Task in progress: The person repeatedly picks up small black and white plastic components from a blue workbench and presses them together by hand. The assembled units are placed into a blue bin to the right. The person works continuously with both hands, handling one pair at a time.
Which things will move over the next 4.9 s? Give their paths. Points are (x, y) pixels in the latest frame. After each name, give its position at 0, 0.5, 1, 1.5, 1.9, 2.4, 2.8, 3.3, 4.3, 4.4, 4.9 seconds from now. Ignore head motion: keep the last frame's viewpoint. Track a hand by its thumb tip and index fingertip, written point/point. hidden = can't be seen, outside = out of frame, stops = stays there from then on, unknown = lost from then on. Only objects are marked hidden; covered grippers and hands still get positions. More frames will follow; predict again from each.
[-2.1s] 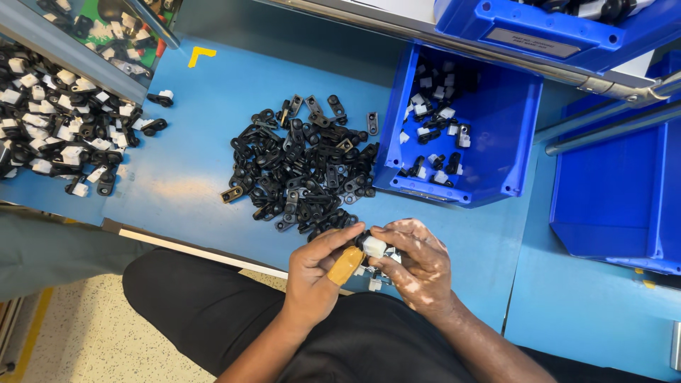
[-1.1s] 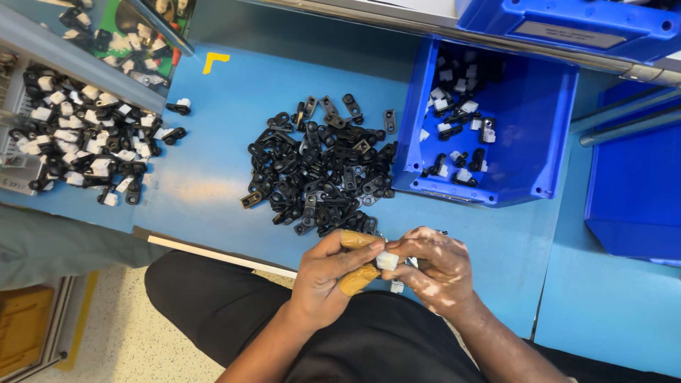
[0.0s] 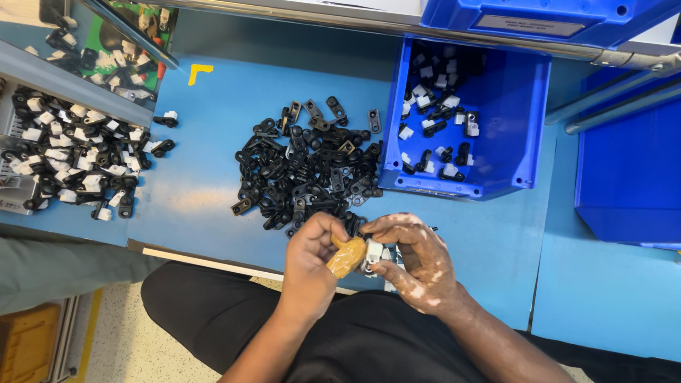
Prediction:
black and white plastic assembly: (371, 252) (382, 254) (385, 260) (391, 242) (370, 255) (382, 255) (437, 127) hidden hidden hidden hidden
black plastic lever 2: hidden hidden hidden hidden hidden hidden (350, 225) (346, 225) (355, 244) (355, 247) (353, 253)
white plastic block 2: hidden hidden hidden hidden hidden hidden hidden (374, 235) (365, 238) (365, 239) (367, 252)
left hand: (361, 251)/(345, 240) (354, 255)/(349, 236) (364, 260)/(347, 233) (359, 253)/(350, 238) (349, 238)/(347, 223) (364, 255)/(360, 229) (353, 235)/(350, 217) (351, 226)/(344, 207) (349, 252)/(357, 225) (349, 252)/(357, 230) (346, 253)/(357, 246)
right hand: (372, 268)/(380, 240) (379, 260)/(387, 241) (374, 266)/(387, 253) (378, 247)/(385, 232) (365, 273)/(375, 248) (370, 280)/(394, 235) (434, 223)/(450, 184) (373, 244)/(367, 220) (373, 246)/(368, 229) (372, 244)/(370, 230) (377, 253)/(368, 248)

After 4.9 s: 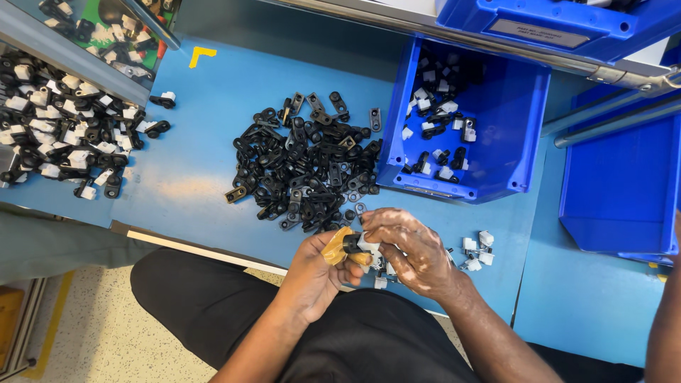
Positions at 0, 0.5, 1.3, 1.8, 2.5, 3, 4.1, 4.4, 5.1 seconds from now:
black plastic lever 2: (352, 244) (365, 241) (368, 256) (371, 250) (372, 249) (360, 227) (383, 276) hidden hidden
white plastic block 2: (368, 243) (376, 237) (384, 250) (386, 247) (399, 251) (382, 243) (395, 300) hidden hidden
left hand: (346, 244)/(356, 237) (357, 257)/(362, 230) (354, 252)/(355, 232) (350, 256)/(349, 239) (354, 251)/(345, 231) (353, 257)/(343, 229) (340, 240)/(345, 223) (363, 233)/(360, 214) (364, 240)/(378, 216)
right hand: (378, 244)/(371, 238) (376, 251)/(380, 226) (374, 265)/(393, 237) (379, 262)/(394, 238) (372, 261)/(383, 246) (365, 263)/(372, 234) (398, 311)/(399, 275) (415, 223)/(419, 208) (390, 232)/(399, 210)

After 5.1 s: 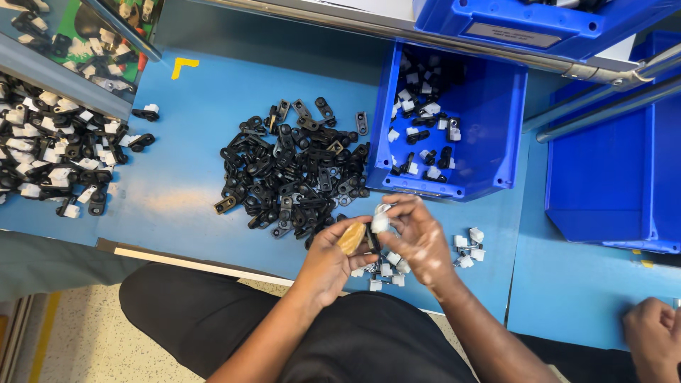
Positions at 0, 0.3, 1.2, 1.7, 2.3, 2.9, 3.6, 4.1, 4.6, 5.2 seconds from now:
black plastic lever 3: (368, 240) (358, 247) (361, 242) (363, 227) (364, 247) (357, 244) (353, 236) (349, 253) (364, 246) (396, 207)
white plastic block 3: (380, 221) (370, 239) (371, 235) (367, 237) (379, 242) (383, 249) (357, 254) (354, 271) (359, 267) (405, 218)
left hand: (355, 245)/(367, 220) (349, 246)/(362, 225) (357, 257)/(358, 233) (358, 242)/(356, 219) (349, 254)/(348, 234) (348, 251)/(335, 238) (350, 236)/(341, 217) (340, 235)/(333, 220) (349, 251)/(344, 233) (329, 255)/(337, 234)
right hand: (380, 236)/(387, 214) (375, 249)/(378, 227) (373, 244)/(374, 226) (365, 251)/(370, 228) (372, 256)/(384, 231) (360, 257)/(369, 241) (355, 262)/(359, 240) (357, 272)/(358, 254) (349, 279)/(370, 256) (404, 236)/(406, 215)

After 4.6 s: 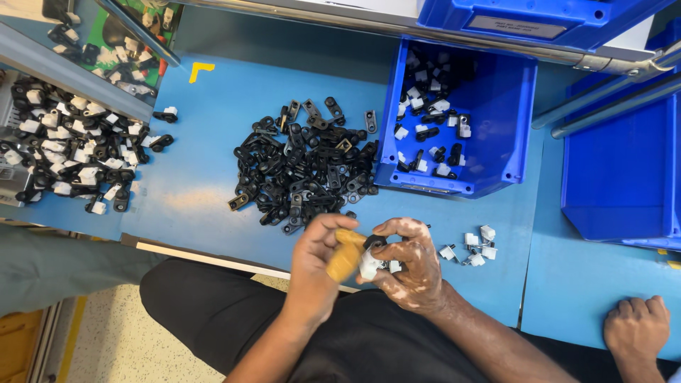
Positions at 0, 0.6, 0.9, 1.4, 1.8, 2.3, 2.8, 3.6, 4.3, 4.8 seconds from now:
black plastic lever 3: (375, 245) (406, 206) (404, 137) stops
white plastic block 3: (369, 266) (416, 217) (409, 131) stops
black plastic lever 4: hidden hidden hidden (348, 221) (344, 247) (367, 286) (372, 269) stops
bunch of white plastic blocks: (472, 246) (472, 246) (472, 246) (472, 246) (472, 246) (489, 258) (418, 245) (405, 235) stops
left hand: (357, 249)/(352, 231) (338, 253)/(346, 233) (356, 228)/(349, 215) (344, 237)/(353, 207) (337, 255)/(349, 230) (364, 296)/(382, 287) (368, 273)/(382, 256) (367, 275)/(375, 258) (366, 269)/(373, 253) (368, 267)/(375, 251)
right hand: (357, 277)/(377, 254) (413, 235)/(415, 213) (391, 255)/(378, 236) (387, 256)/(375, 245) (383, 254)/(377, 238) (499, 239)/(508, 228) (420, 244)/(424, 231) (421, 237)/(421, 225) stops

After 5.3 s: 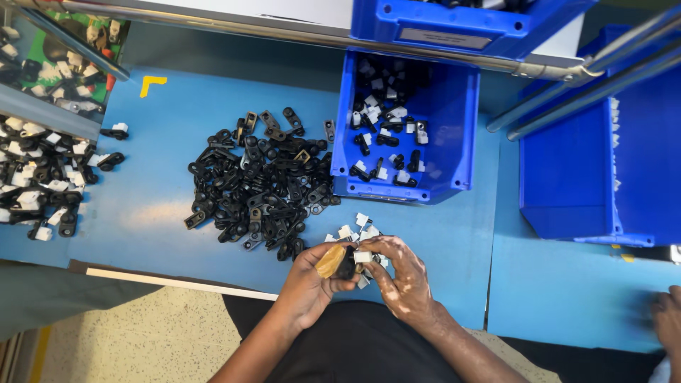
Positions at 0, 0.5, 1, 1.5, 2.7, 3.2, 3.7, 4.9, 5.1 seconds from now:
black plastic lever 4: (346, 264) (354, 256) (337, 243) (361, 260) (349, 263) (340, 267) (334, 271) (367, 168) (367, 168)
white plastic block 4: (363, 256) (368, 257) (347, 254) (374, 254) (340, 290) (338, 286) (329, 290) (367, 168) (367, 168)
left hand: (339, 260)/(351, 249) (350, 264)/(356, 245) (337, 255)/(333, 233) (348, 257)/(347, 242) (346, 263)/(340, 248) (332, 246)/(326, 238) (325, 263)/(324, 246) (288, 256)/(286, 237) (292, 255)/(285, 239)
right hand: (369, 264)/(369, 248) (367, 263)/(368, 246) (345, 268)/(353, 245) (367, 265)/(382, 242) (339, 295)/(361, 273) (344, 293)/(372, 254) (338, 304)/(358, 254) (342, 252)/(344, 224) (340, 254)/(340, 228)

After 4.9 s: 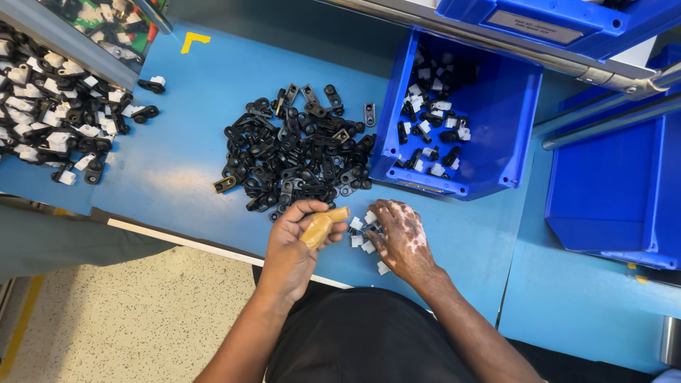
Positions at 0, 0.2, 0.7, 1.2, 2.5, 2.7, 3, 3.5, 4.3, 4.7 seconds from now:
black plastic lever 5: hidden hidden hidden hidden (346, 253) (352, 254) (343, 253) (354, 236) (363, 245) (369, 249)
white plastic block 5: hidden hidden hidden hidden (358, 234) (359, 239) (354, 250) (361, 241) (388, 257) (388, 260)
left hand: (322, 231)/(324, 211) (327, 230)/(324, 213) (304, 235)/(299, 218) (330, 254)/(314, 238) (336, 256)/(340, 234) (338, 255)/(343, 238) (337, 250)/(345, 239) (345, 250)/(343, 227) (356, 250)/(349, 233) (361, 255)/(349, 236)
right hand: (369, 235)/(374, 208) (367, 237)/(369, 211) (357, 230)/(354, 206) (353, 227)/(353, 210) (364, 245)/(357, 228) (365, 247)/(363, 230) (362, 254)/(355, 242) (361, 254)/(368, 231) (368, 259)/(375, 247) (369, 261)/(375, 248)

